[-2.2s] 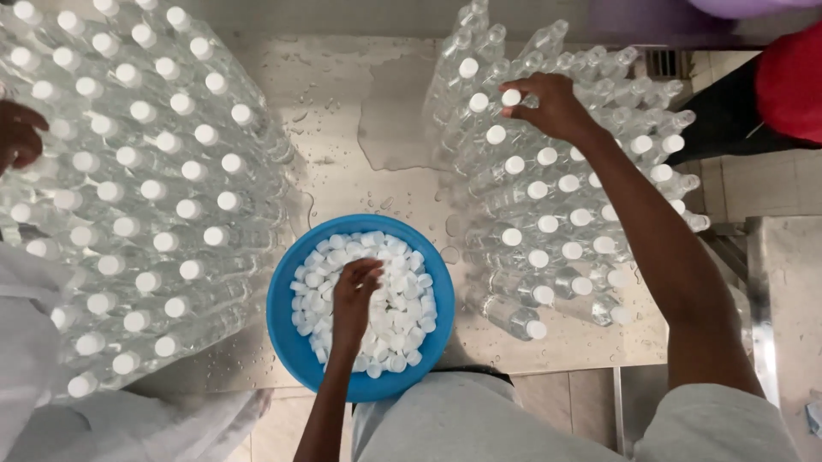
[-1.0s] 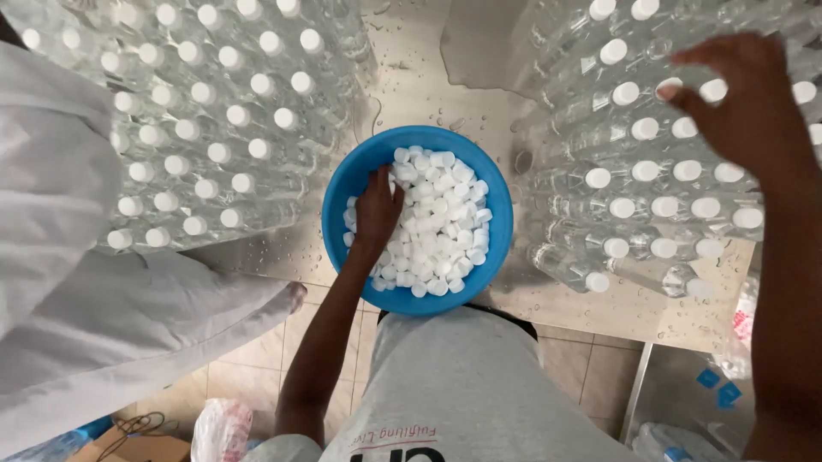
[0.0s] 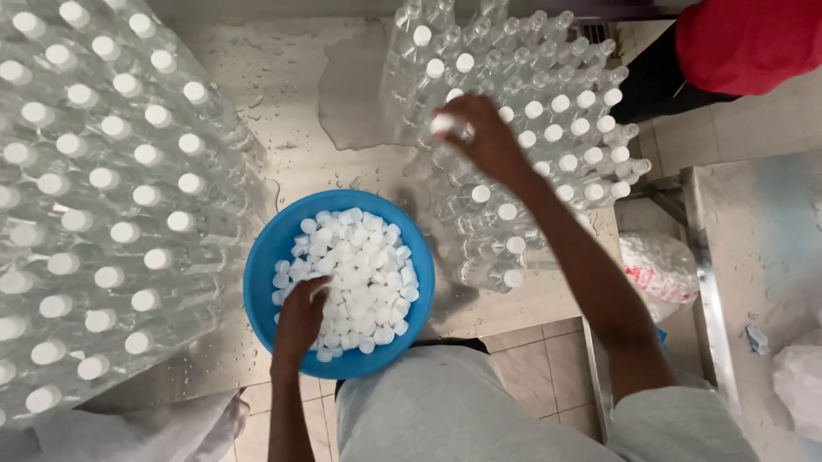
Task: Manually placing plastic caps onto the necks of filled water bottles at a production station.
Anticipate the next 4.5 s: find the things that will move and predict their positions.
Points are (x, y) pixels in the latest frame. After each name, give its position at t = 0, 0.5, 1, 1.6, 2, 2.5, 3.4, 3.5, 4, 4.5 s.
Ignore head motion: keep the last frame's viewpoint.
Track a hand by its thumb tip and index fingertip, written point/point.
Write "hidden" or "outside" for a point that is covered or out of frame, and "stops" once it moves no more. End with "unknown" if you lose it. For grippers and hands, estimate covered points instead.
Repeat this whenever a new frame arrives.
white bottle cap: (442, 124) (487, 76) (484, 75) (483, 63) stops
white bottle cap: hidden hidden hidden (377, 211) (452, 29) (449, 30) (450, 24) stops
handful of white caps: (331, 290) (324, 278) (352, 245) (361, 235) (334, 252) (338, 239) (333, 246) (328, 255) (337, 245) (343, 237)
left hand: (321, 285)/(330, 271) (318, 252)/(329, 246) (347, 228)/(349, 209) (343, 214)/(366, 199) (335, 240)/(332, 230) (336, 223)/(334, 219) (314, 219)/(333, 224) (313, 230)/(328, 227) (330, 224)/(339, 209) (338, 215)/(343, 216)
right hand: (436, 136)/(433, 113) (479, 82)/(478, 76) (474, 82)/(477, 72) (382, 226)/(368, 198) (444, 45)/(445, 22) (442, 26)/(443, 26) (434, 0)/outside outside (438, 14)/outside outside

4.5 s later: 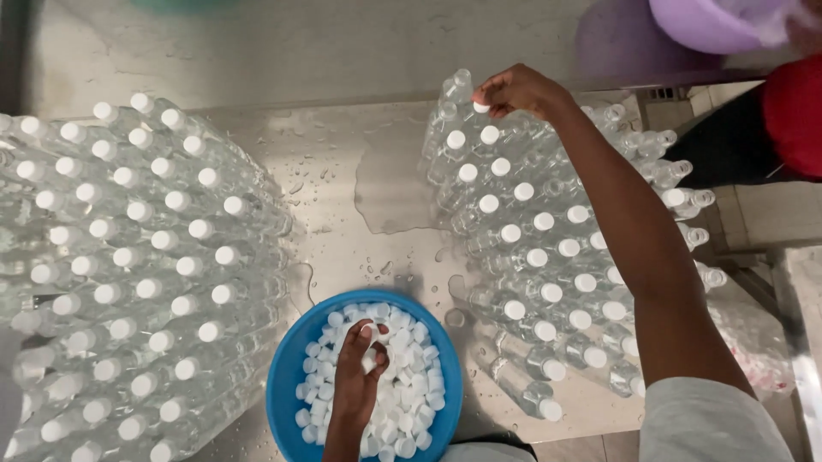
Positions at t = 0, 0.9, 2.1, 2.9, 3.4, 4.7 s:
white bottle cap: hidden (431, 149) (451, 112) stops
white bottle cap: hidden hidden (372, 346) (461, 75) (465, 79) (479, 95)
handful of white caps: (370, 349) (402, 330) hidden hidden hidden hidden
left hand: (365, 327)/(372, 324) (398, 302)/(411, 288) (372, 314)/(386, 300) (377, 333)/(378, 322) (354, 334)/(371, 326) (443, 317)/(440, 284)
right hand: (476, 101)/(474, 97) (434, 168)/(423, 140) (435, 136)/(435, 126) (452, 89)/(451, 68) (459, 72)/(461, 72) (467, 319)/(453, 292)

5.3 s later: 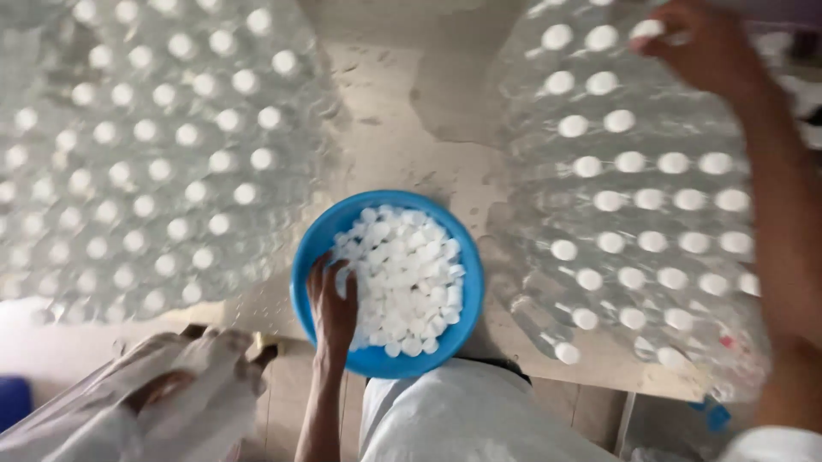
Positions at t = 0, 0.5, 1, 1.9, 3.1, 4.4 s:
white bottle cap: hidden hidden hidden (377, 305) (648, 71) (651, 77)
handful of white caps: hidden hidden hidden (359, 296) (396, 281) (432, 289)
left hand: (351, 274)/(346, 262) (393, 276)/(356, 241) (381, 277)/(375, 254) (364, 289)/(374, 269) (394, 256)/(405, 261) (437, 268)/(453, 248)

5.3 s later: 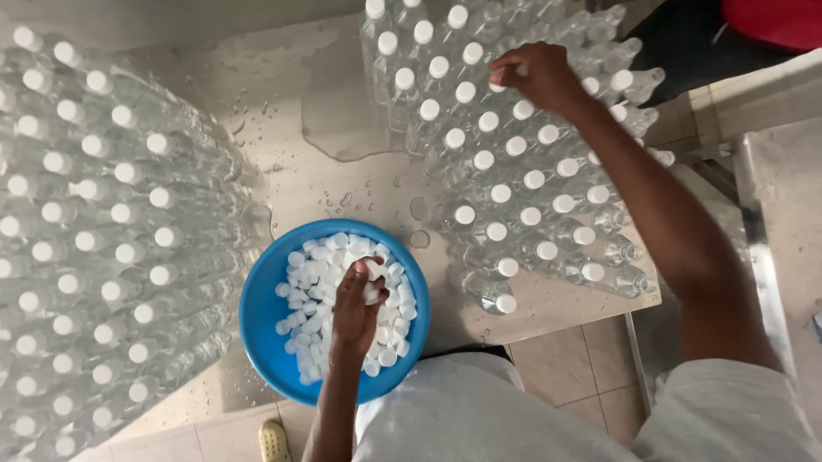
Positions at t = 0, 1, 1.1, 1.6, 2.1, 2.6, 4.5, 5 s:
white bottle cap: hidden hidden hidden (394, 260) (433, 236) (511, 45) hidden hidden
white bottle cap: hidden hidden hidden (380, 263) (407, 244) (339, 292) hidden hidden
left hand: (361, 262)/(374, 262) (364, 284)/(356, 271) (353, 282)/(350, 273) (384, 254)/(384, 247) (425, 244)/(413, 212) (339, 287)/(340, 269) (294, 298)/(279, 287) (371, 317)/(346, 294)
right hand: (488, 81)/(489, 70) (521, 86)/(524, 68) (524, 73)/(521, 68) (511, 89)/(513, 63) (438, 249)/(431, 233) (503, 58)/(502, 38) unknown

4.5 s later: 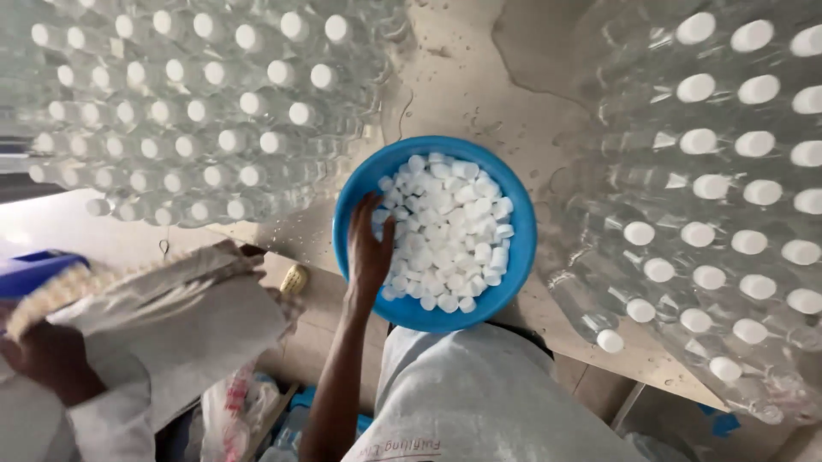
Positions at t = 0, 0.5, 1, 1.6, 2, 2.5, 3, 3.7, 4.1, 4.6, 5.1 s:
white bottle cap: hidden hidden hidden (462, 348) outside outside outside outside stops
white bottle cap: hidden hidden hidden hidden hidden hidden (534, 264) (799, 259) outside outside outside
white bottle cap: hidden hidden hidden hidden hidden hidden hidden (584, 278) (594, 275) (606, 271) (620, 266)
handful of white caps: hidden hidden hidden (449, 307) (437, 279) (443, 268) (474, 266) hidden hidden hidden hidden
left hand: (388, 216)/(379, 195) (446, 273)/(435, 238) (420, 250)/(430, 251) (456, 299)/(474, 257) (452, 246)/(458, 252) (453, 233)/(456, 241) (479, 230)/(497, 223) (590, 239)/(608, 231) (499, 249)/(502, 227) (487, 230)/(489, 218) (605, 265)/(608, 194)

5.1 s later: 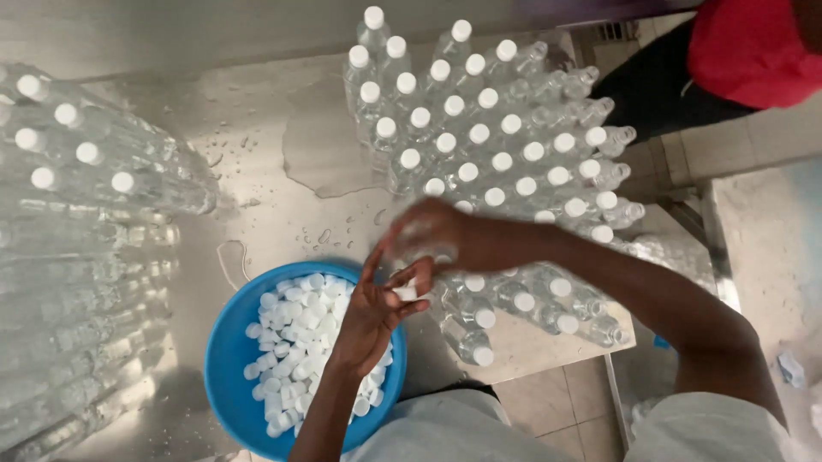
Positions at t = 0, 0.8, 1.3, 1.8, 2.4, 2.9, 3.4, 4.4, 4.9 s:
white bottle cap: (407, 291) (523, 85) hidden hidden hidden (518, 96) hidden hidden hidden
white bottle cap: hidden hidden hidden hidden (313, 370) (514, 131) (540, 119) hidden hidden
white bottle cap: hidden hidden hidden hidden hidden hidden hidden (440, 402) (596, 309)
handful of white caps: hidden hidden hidden hidden (310, 391) (291, 367) (311, 352) (417, 406) (384, 428)
left hand: (394, 297)/(388, 244) (291, 364)/(271, 348) (308, 313)/(264, 299) (317, 309)/(311, 293) (331, 370)/(335, 350) (294, 345)/(300, 344) (297, 332)/(315, 329) (430, 385)/(443, 385) (395, 404)/(398, 403)
right hand: (424, 275)/(399, 256) (514, 97)/(514, 80) unknown

